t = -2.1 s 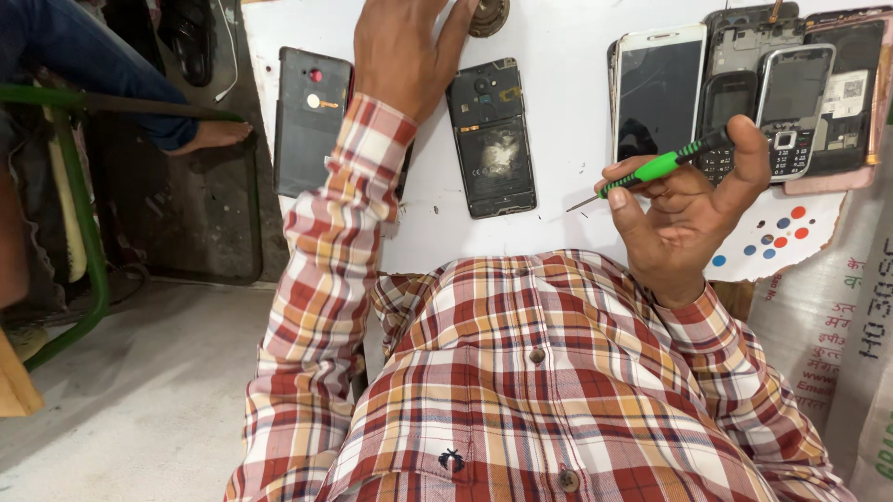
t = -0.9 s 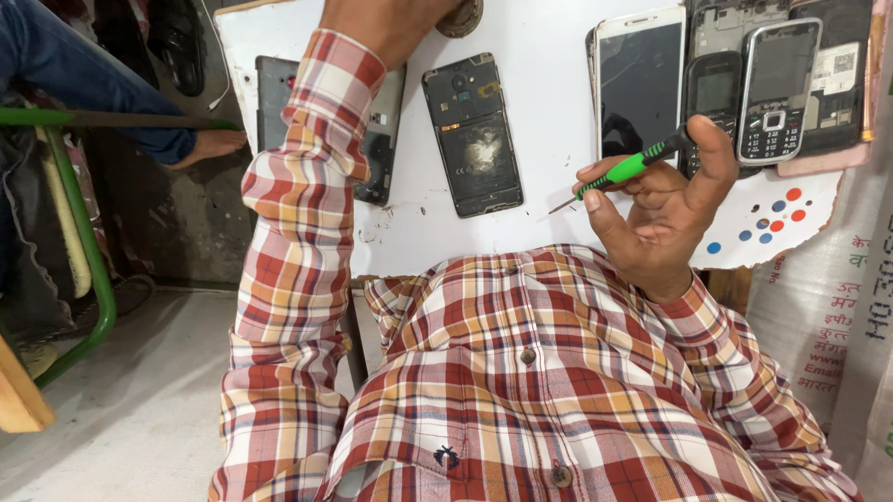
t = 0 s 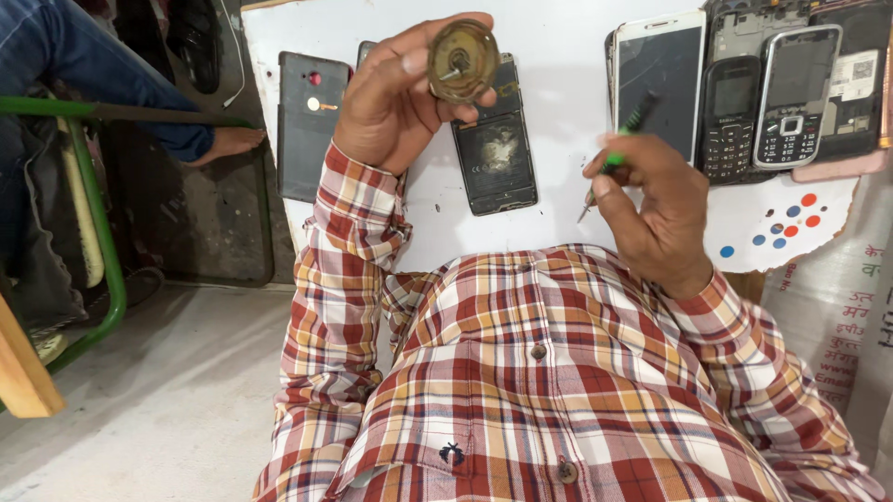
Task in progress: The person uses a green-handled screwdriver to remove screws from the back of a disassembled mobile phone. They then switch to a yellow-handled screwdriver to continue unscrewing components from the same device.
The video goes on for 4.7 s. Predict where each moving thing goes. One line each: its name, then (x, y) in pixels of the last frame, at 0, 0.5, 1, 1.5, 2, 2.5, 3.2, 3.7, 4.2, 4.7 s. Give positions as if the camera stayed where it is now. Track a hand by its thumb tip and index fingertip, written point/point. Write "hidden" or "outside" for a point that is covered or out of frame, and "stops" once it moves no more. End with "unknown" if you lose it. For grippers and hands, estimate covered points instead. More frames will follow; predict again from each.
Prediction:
green-handled screwdriver: (615, 158) (555, 82) (637, 68) (677, 80) (640, 130) (675, 108) (636, 124) (623, 153) (632, 119) (631, 121)
round metal speaker magnet: (463, 61) (520, 113) (503, 13) outside stops
tiny metal magnet piece: hidden hidden (588, 124) (634, 128) (581, 174) (562, 162) (568, 189) (569, 213) (569, 189) (556, 182)
left hand: (420, 51)/(479, 22) (497, 106)/(528, 71) (499, 38)/outside (541, 64)/(525, 6) (563, 187)/(568, 166) (541, 187)/(545, 171) (555, 197)/(565, 182) (553, 218)/(565, 205) (553, 189)/(559, 174) (560, 196)/(561, 166)
right hand: (597, 179)/(604, 143) (531, 130)/(529, 108) (587, 132)/(598, 124) (649, 135)/(646, 126) (589, 180)/(599, 162) (636, 168)/(756, 90) (604, 168)/(713, 49) (595, 190)/(697, 83) (597, 162)/(706, 55) (586, 154)/(711, 60)

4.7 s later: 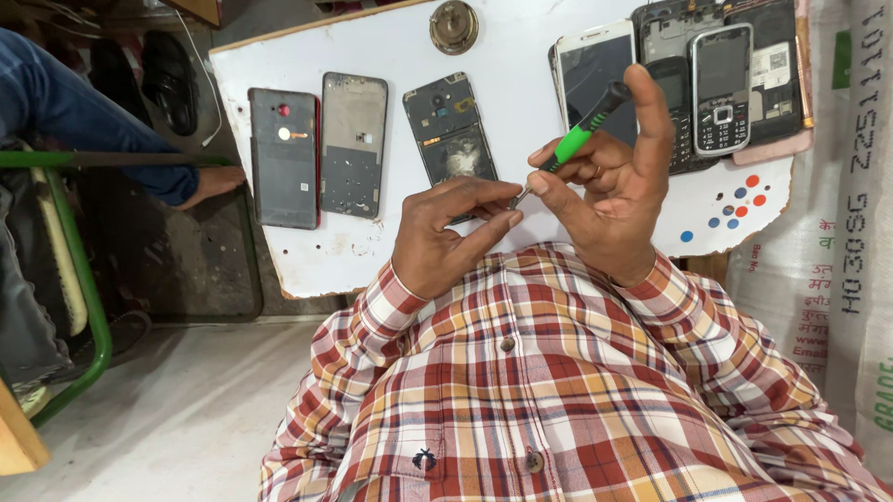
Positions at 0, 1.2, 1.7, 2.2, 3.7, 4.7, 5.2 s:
green-handled screwdriver: (571, 145) (609, 122) (593, 135) (584, 137) (476, 185) (471, 195) (495, 167)
tiny metal magnet piece: (512, 205) (542, 159) (539, 162) (535, 161) hidden hidden hidden
left hand: (516, 217)/(515, 190) (456, 226)/(437, 200) (457, 224)/(436, 198) (457, 222)/(438, 196) (454, 226)/(433, 200) stops
right hand: (536, 178)/(631, 88) (590, 145)/(653, 95) (579, 146)/(644, 104) (571, 146)/(630, 102) (469, 198)/(484, 157) (467, 206)/(478, 165) (492, 183)/(509, 120)

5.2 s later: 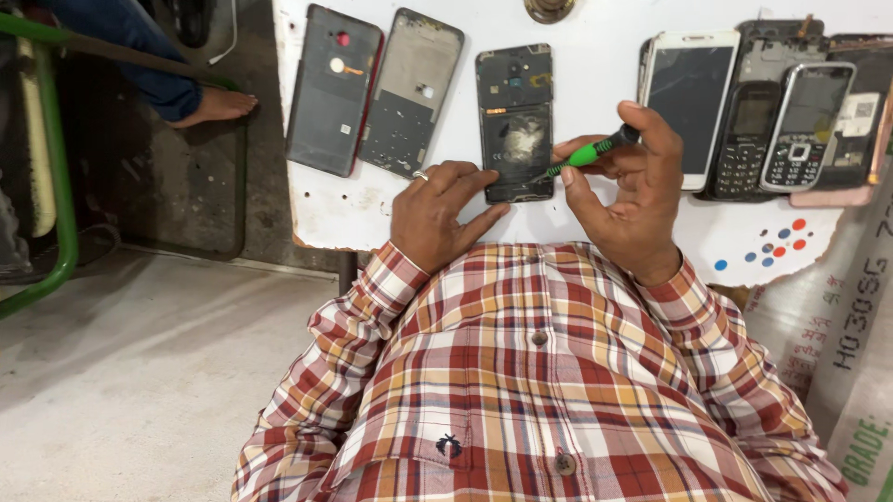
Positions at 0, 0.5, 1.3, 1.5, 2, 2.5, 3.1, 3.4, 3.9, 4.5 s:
green-handled screwdriver: (583, 155) (573, 158) (572, 162) (573, 163) (566, 169) (554, 173) (563, 165) (566, 164) (566, 164) (558, 167)
right hand: (568, 170)/(621, 108) (560, 172)/(604, 113) (559, 176)/(603, 118) (559, 175)/(605, 119) (543, 184)/(589, 134) (540, 191)/(575, 143) (543, 181)/(589, 147) (547, 178)/(593, 144) (548, 175)/(595, 142) (532, 187)/(580, 154)

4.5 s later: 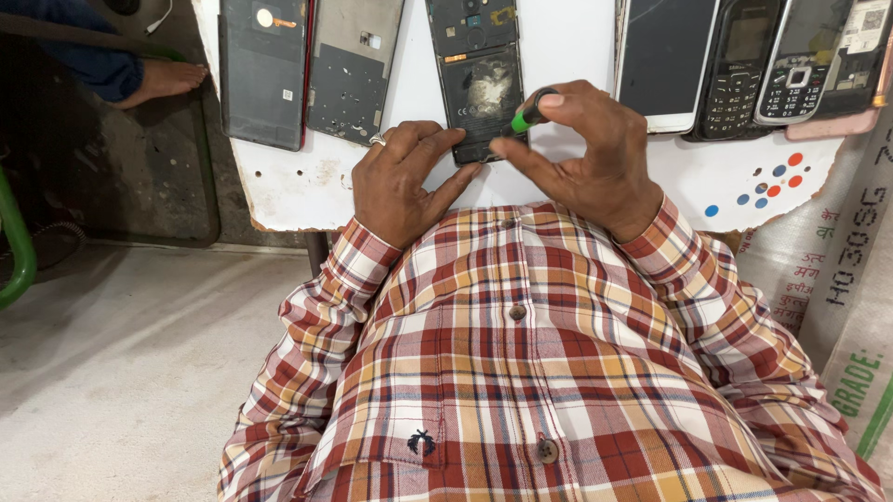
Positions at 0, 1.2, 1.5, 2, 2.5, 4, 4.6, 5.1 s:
green-handled screwdriver: (520, 121) (596, 89) (607, 87) (632, 81) (616, 72) (566, 101) (592, 91) (545, 102)
black phone with exposed battery: (477, 75) (484, 71) (488, 68) (488, 68) (494, 57) (480, 69) (493, 57) (487, 58)
tiny metal magnet piece: hidden (537, 122) (545, 118) (561, 116) (553, 107) hidden (520, 121) hidden
left hand: (474, 167)/(456, 133) (488, 154)/(492, 138) (485, 154)/(486, 144) (490, 137)/(479, 130) (482, 163)/(467, 120) (485, 167)/(464, 128) (475, 155)/(469, 124) (475, 154)/(469, 125)
right hand: (497, 147)/(542, 104) (564, 113)/(661, 52) (574, 110)/(678, 52) (594, 102)/(709, 50) (579, 102)/(684, 36) (555, 110)/(614, 53) (579, 108)/(648, 38) (538, 114)/(582, 45)

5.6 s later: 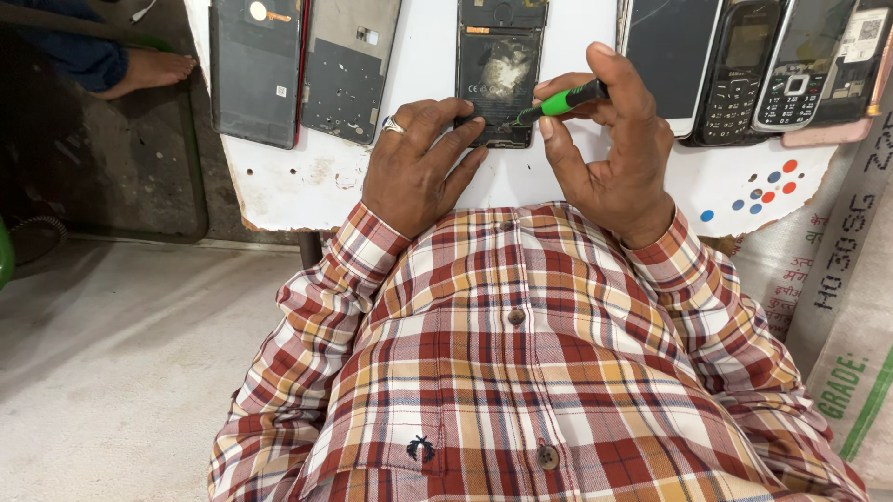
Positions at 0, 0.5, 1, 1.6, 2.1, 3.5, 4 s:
green-handled screwdriver: (557, 103) (537, 112) (533, 112) (557, 97) (613, 91) (760, 72) (737, 72)
black phone with exposed battery: (500, 57) (500, 57) (500, 57) (500, 57) (500, 54) (514, 42) (514, 42)
left hand: (481, 154)/(476, 124) (480, 153)/(475, 123) (481, 155)/(476, 125) (485, 157)/(478, 126) (486, 142)/(492, 124) (571, 92)/(576, 79) (465, 99)/(466, 83)
right hand: (547, 115)/(596, 47) (519, 131)/(553, 77) (501, 139)/(546, 78) (532, 118)/(589, 42) (574, 113)/(673, 30) (689, 92)/(878, 28) (679, 97)/(829, 43)

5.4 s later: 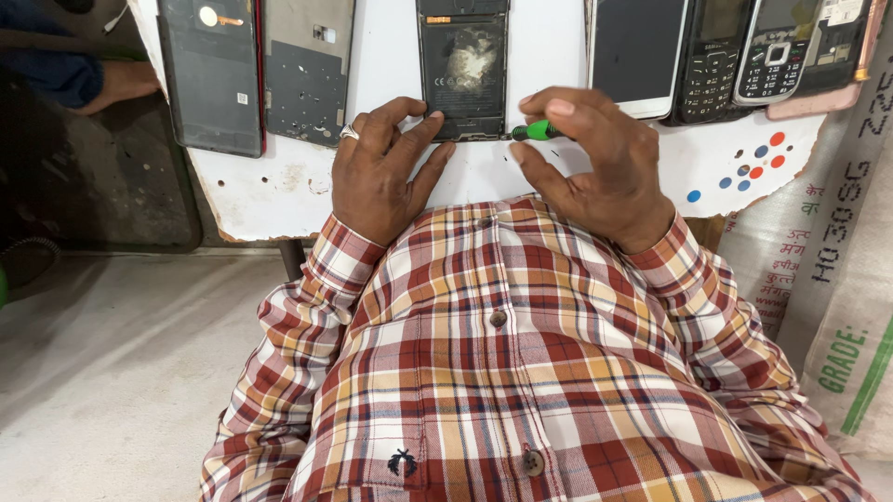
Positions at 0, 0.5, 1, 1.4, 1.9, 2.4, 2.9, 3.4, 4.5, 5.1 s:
green-handled screwdriver: (539, 130) (541, 113) (525, 130) (526, 123) (523, 121) (532, 109) (531, 118) (534, 117) (593, 72) (548, 127)
left hand: (448, 150)/(435, 118) (447, 149)/(433, 119) (448, 148)/(434, 121) (447, 148)/(436, 120) (447, 149)/(439, 112) (449, 148)/(440, 112) (448, 149)/(440, 110) (448, 150)/(440, 112) (467, 175)/(457, 133) (481, 199)/(481, 179)
right hand: (513, 149)/(552, 104) (522, 137)/(558, 75) (505, 146)/(523, 107) (505, 142)/(533, 93) (510, 149)/(532, 98) (501, 136)/(540, 61) (513, 145)/(541, 78) (511, 168)/(551, 91) (546, 110)/outside (523, 161)/(580, 60)

